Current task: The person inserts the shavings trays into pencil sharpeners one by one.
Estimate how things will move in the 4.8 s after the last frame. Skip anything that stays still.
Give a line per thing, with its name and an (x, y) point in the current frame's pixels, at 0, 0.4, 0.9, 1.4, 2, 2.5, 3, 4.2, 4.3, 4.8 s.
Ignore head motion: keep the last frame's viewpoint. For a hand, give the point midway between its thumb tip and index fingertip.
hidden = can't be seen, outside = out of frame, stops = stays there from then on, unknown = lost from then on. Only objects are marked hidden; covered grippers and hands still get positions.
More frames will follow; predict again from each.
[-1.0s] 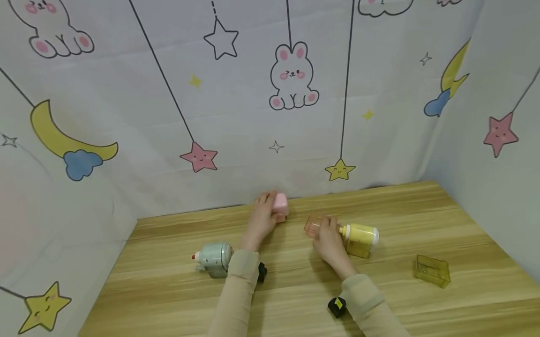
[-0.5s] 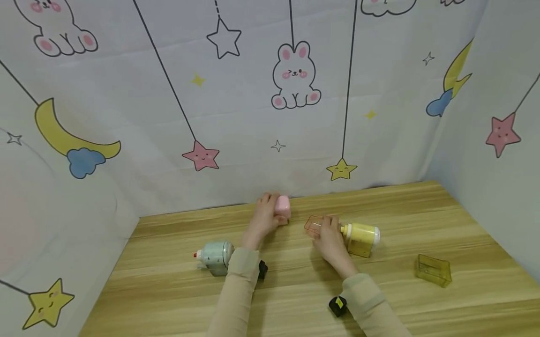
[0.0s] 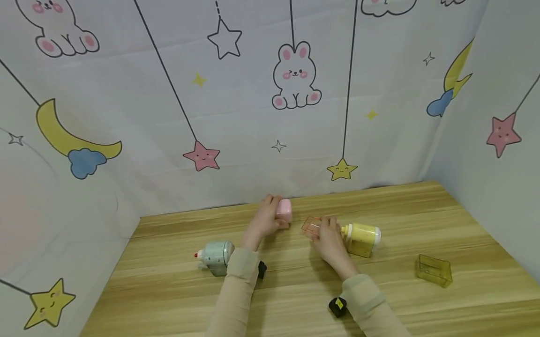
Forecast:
pink pencil sharpener: (284, 213) (284, 213) (284, 216) (285, 218) (286, 220) (288, 221) (289, 223) stops
left hand: (279, 209) (281, 210) (281, 212) (283, 215) (284, 217) stops
right hand: (311, 226) (309, 226) (306, 228) (304, 228) (300, 229) stops

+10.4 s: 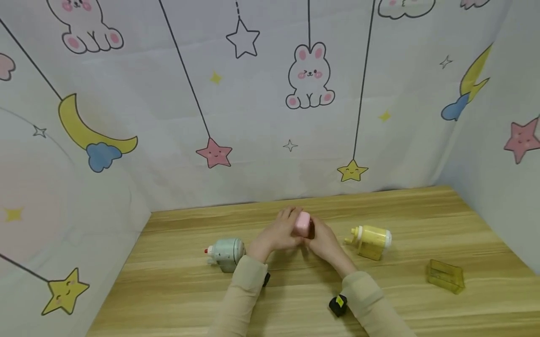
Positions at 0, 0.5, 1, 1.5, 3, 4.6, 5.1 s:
left hand: (297, 221) (300, 218) (302, 218) (308, 217) (353, 232) (369, 234) (372, 233)
right hand: (300, 226) (304, 226) (312, 225) (320, 221) (402, 239) (423, 270) unknown

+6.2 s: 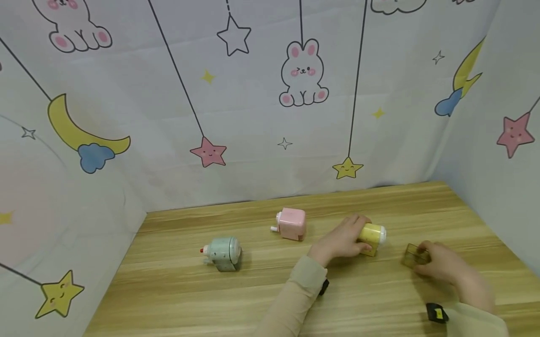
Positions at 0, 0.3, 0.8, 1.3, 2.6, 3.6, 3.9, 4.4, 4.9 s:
clear yellow shavings tray: (416, 257) (411, 256) (402, 252) (395, 248) (389, 246) (387, 247) stops
right hand: (407, 257) (403, 254) (393, 252) (385, 250) (376, 248) (374, 249) stops

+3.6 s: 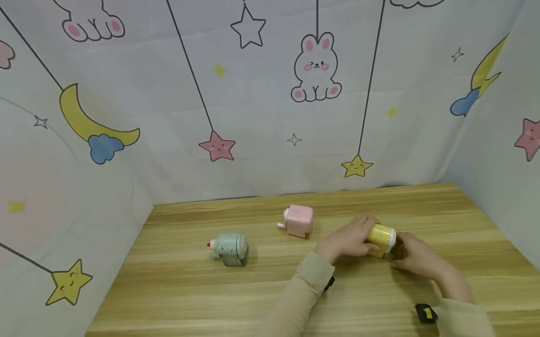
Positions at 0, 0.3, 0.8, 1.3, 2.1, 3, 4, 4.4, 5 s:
right hand: (383, 250) (383, 249) (382, 249) (381, 250) (379, 249) (376, 248) stops

